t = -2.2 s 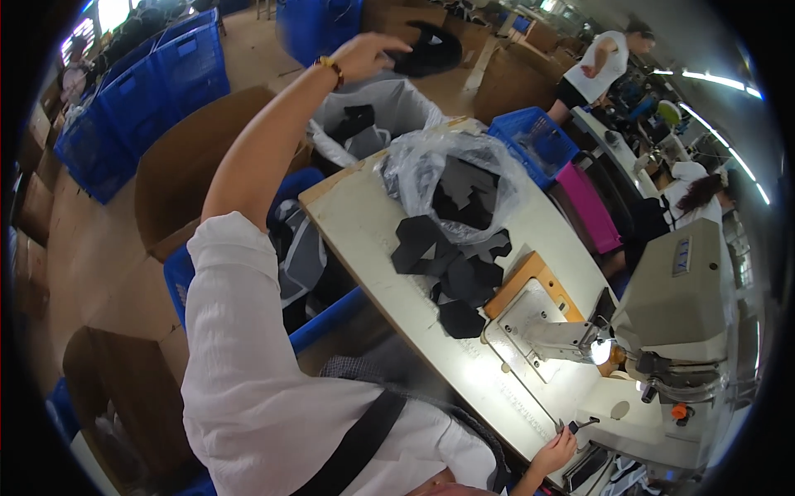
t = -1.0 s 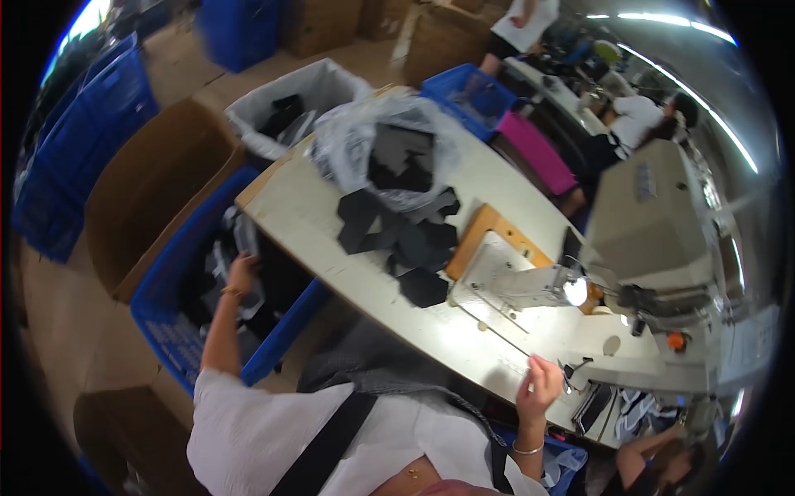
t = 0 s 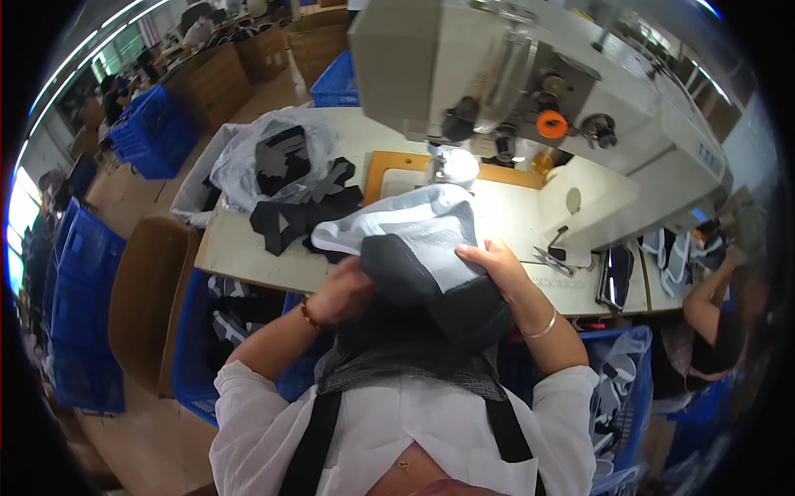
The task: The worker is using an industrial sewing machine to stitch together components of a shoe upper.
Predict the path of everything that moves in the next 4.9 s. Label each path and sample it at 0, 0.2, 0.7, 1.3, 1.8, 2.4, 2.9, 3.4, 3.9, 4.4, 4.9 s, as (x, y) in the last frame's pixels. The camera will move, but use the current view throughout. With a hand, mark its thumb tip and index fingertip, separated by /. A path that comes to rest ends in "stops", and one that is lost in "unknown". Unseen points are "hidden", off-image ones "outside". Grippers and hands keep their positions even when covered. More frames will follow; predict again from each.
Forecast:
black and grey shoe upper: (422, 260) (479, 281) (484, 251) (489, 251) (468, 258) (469, 261) (461, 258) (458, 254) (458, 252) (465, 254) (467, 262)
black fabric overlay strip: hidden hidden hidden hidden hidden hidden hidden (346, 185) (354, 190) (429, 243) (426, 258)
black fabric overlay piece: hidden hidden hidden hidden hidden hidden hidden hidden (348, 236) (402, 253) (400, 259)
left hand: (366, 282)/(386, 261) (449, 309)/(461, 286) (488, 231)/(498, 225) (477, 213)/(481, 207) (453, 202)/(444, 224) (449, 188)/(438, 213) (344, 184)/(342, 186) (325, 145)/(325, 146) (349, 156)/(333, 137) (419, 208)/(437, 190) (411, 200)/(418, 200)
right hand: (458, 252)/(450, 246) (518, 282)/(514, 265) (505, 249)/(513, 227) (501, 214)/(495, 204) (478, 195)/(472, 188) (474, 186)/(467, 172) (485, 189)/(465, 174) (478, 191)/(460, 178) (470, 198)/(453, 178) (470, 202)/(470, 194) (467, 205)/(468, 201)

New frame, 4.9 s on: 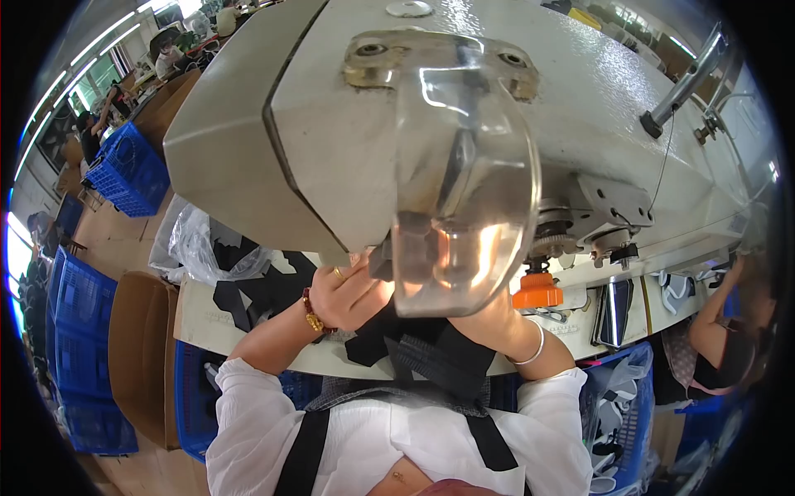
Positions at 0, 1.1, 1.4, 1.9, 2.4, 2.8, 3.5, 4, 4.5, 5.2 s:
black and grey shoe upper: (441, 341) (444, 359) (442, 355) (439, 339) (437, 334) (430, 324) (423, 314) (422, 311) (448, 323) (450, 322)
black fabric overlay strip: (395, 341) (405, 356) (402, 352) (397, 335) (395, 334) (383, 326) (397, 273) (401, 267) (393, 303) (401, 316)
black fabric overlay piece: (366, 345) (369, 347) (368, 344) (366, 337) (367, 335) (355, 342) (361, 281) (243, 229) (304, 233) (304, 233)
left hand: (373, 275)/(380, 275) (395, 294)/(390, 274) (384, 285)/(386, 278) (384, 284)/(385, 281) (383, 286)/(393, 280) (379, 276)/(375, 260) (368, 334)/(362, 313) (264, 280)/(264, 251) (398, 302)/(391, 298) (417, 309)/(423, 303)
right hand: (436, 281)/(436, 279) (431, 299)/(424, 290) (435, 296)/(429, 288) (444, 294)/(439, 286) (442, 289)/(441, 275) (448, 264)/(437, 253) (443, 271)/(442, 236) (449, 269)/(443, 237) (462, 265)/(448, 245) (469, 271)/(442, 255)

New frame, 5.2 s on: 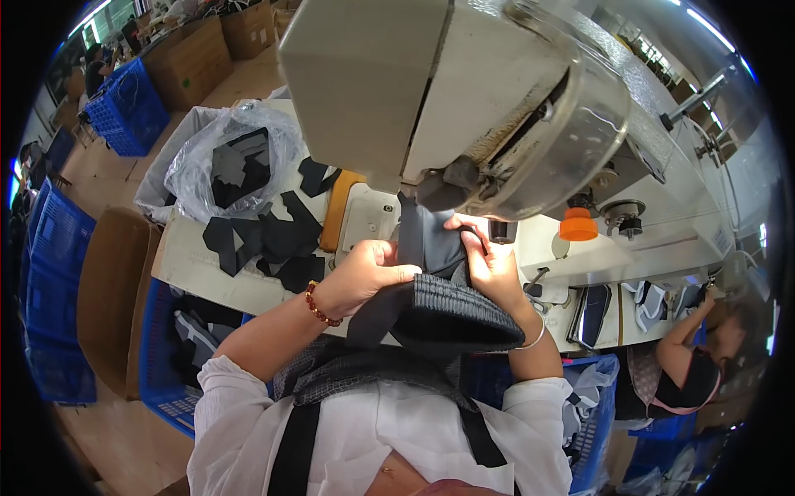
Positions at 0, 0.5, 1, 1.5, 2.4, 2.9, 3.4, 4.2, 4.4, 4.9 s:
black and grey shoe upper: (447, 288) (448, 295) (446, 311) (437, 316) (421, 281) (428, 270) (437, 283) (451, 278) (471, 251) (482, 268)
black fabric overlay strip: (400, 275) (399, 283) (389, 288) (384, 286) (374, 307) (373, 285) (379, 273) (385, 265) (387, 266) (405, 259)
left hand: (418, 269)/(422, 266) (418, 273)/(411, 279) (409, 274)/(393, 283) (402, 275)/(398, 275) (396, 247)/(387, 241) (383, 231)/(386, 222) (404, 229)/(417, 203) (426, 228)/(418, 184) (422, 227)/(414, 190) (415, 235)/(408, 199)
right hand: (472, 242)/(450, 221) (470, 242)/(458, 235) (467, 263)/(460, 242) (453, 261)/(453, 250) (473, 264)/(466, 244) (490, 259)/(482, 241) (486, 207)/(478, 195) (503, 287)/(498, 279) (429, 306)/(418, 265) (450, 274)/(446, 266)

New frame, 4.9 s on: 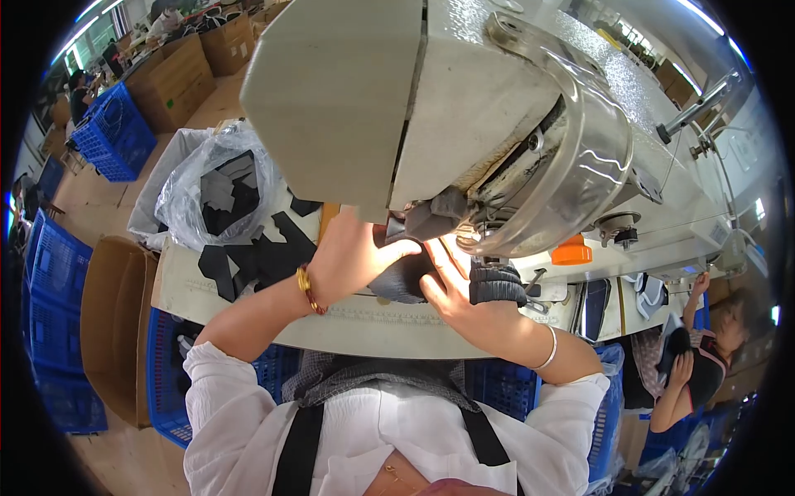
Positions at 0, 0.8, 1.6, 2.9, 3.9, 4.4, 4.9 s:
black and grey shoe upper: (478, 278) (482, 293) (464, 283) (464, 282) (412, 282) (408, 272) (407, 285)
black fabric overlay strip: (400, 275) (414, 269) (397, 281) (377, 277) (364, 281) (367, 270) (380, 284)
left hand: (409, 250)/(398, 215) (378, 284)/(393, 271) (365, 299)/(378, 274) (363, 259)/(389, 242) (368, 255)/(378, 244) (377, 248)/(394, 237) (362, 253)/(381, 239)
right hand: (446, 286)/(442, 279) (444, 298)/(435, 283) (454, 300)/(442, 291) (421, 288)/(410, 258) (439, 288)/(443, 274) (462, 274)/(443, 252) (439, 297)/(448, 294)

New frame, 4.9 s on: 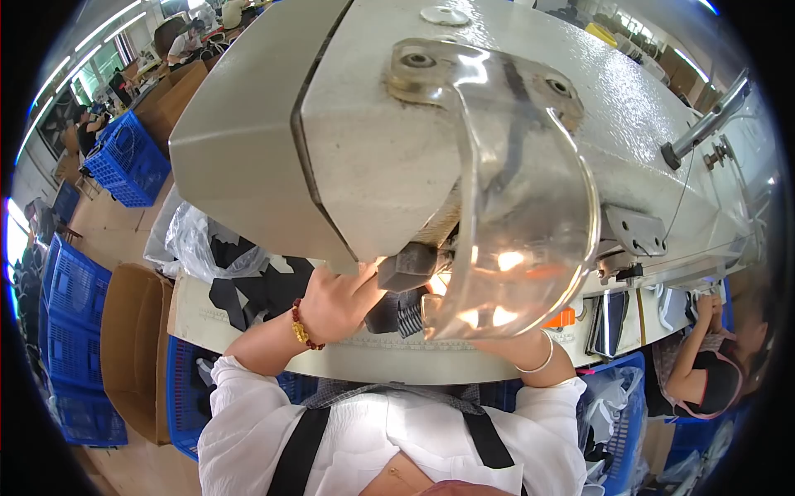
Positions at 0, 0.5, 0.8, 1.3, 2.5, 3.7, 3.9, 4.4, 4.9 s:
black and grey shoe upper: (410, 315) (405, 310) (408, 309) (409, 308) (410, 296) (411, 293) (416, 294) (418, 294) hidden
black fabric overlay strip: (383, 315) (370, 296) (390, 313) (399, 311) hidden hidden hidden hidden hidden
left hand: (364, 285)/(381, 270) (369, 290)/(378, 271) (369, 303)/(381, 291) (373, 305)/(388, 294) (374, 293)/(397, 287) (381, 292)/(392, 288) (379, 297)/(390, 287) (382, 292)/(392, 289) (377, 288)/(373, 284)
right hand: (443, 326)/(452, 323) (442, 314)/(439, 293) (444, 323)/(441, 291) (459, 299)/(433, 281) (443, 298)/(451, 297) (450, 266)/(434, 259) (470, 257)/(441, 255) (446, 303)/(434, 276) (448, 305)/(439, 274)

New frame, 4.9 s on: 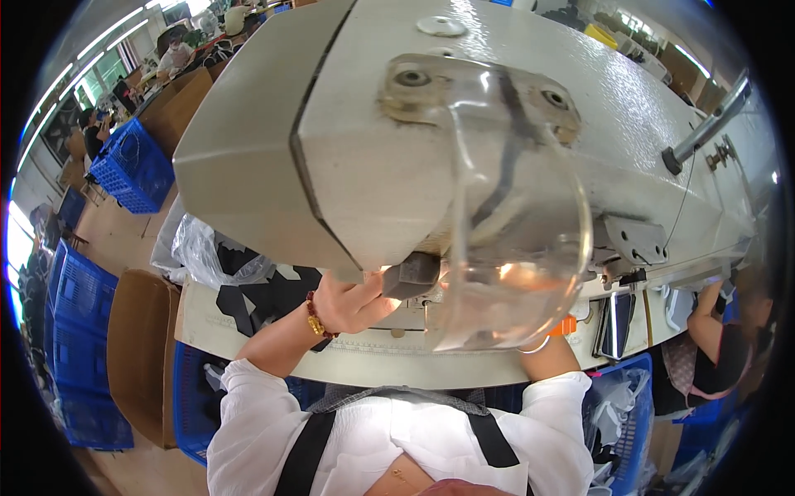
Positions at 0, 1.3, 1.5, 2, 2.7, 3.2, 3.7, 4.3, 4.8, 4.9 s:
black and grey shoe upper: hidden hidden hidden hidden hidden hidden (365, 185) (192, 122) (201, 229) (201, 229)
left hand: (384, 294)/(379, 290) (372, 280)/(394, 273) (370, 285)/(392, 276) (383, 297)/(388, 278) (378, 288)/(382, 262) (375, 276)/(382, 259) (399, 235)/(405, 220) (149, 155)/(143, 132) (240, 356)/(232, 348) (248, 360)/(238, 358)
right hand: (454, 310)/(445, 280) (436, 306)/(429, 272) (436, 304)/(429, 271) (445, 288)/(437, 272) (442, 279)/(434, 259) (440, 286)/(435, 266) (476, 262)/(466, 252) (473, 325)/(463, 319) (450, 342)/(441, 339) (452, 343)/(442, 341)

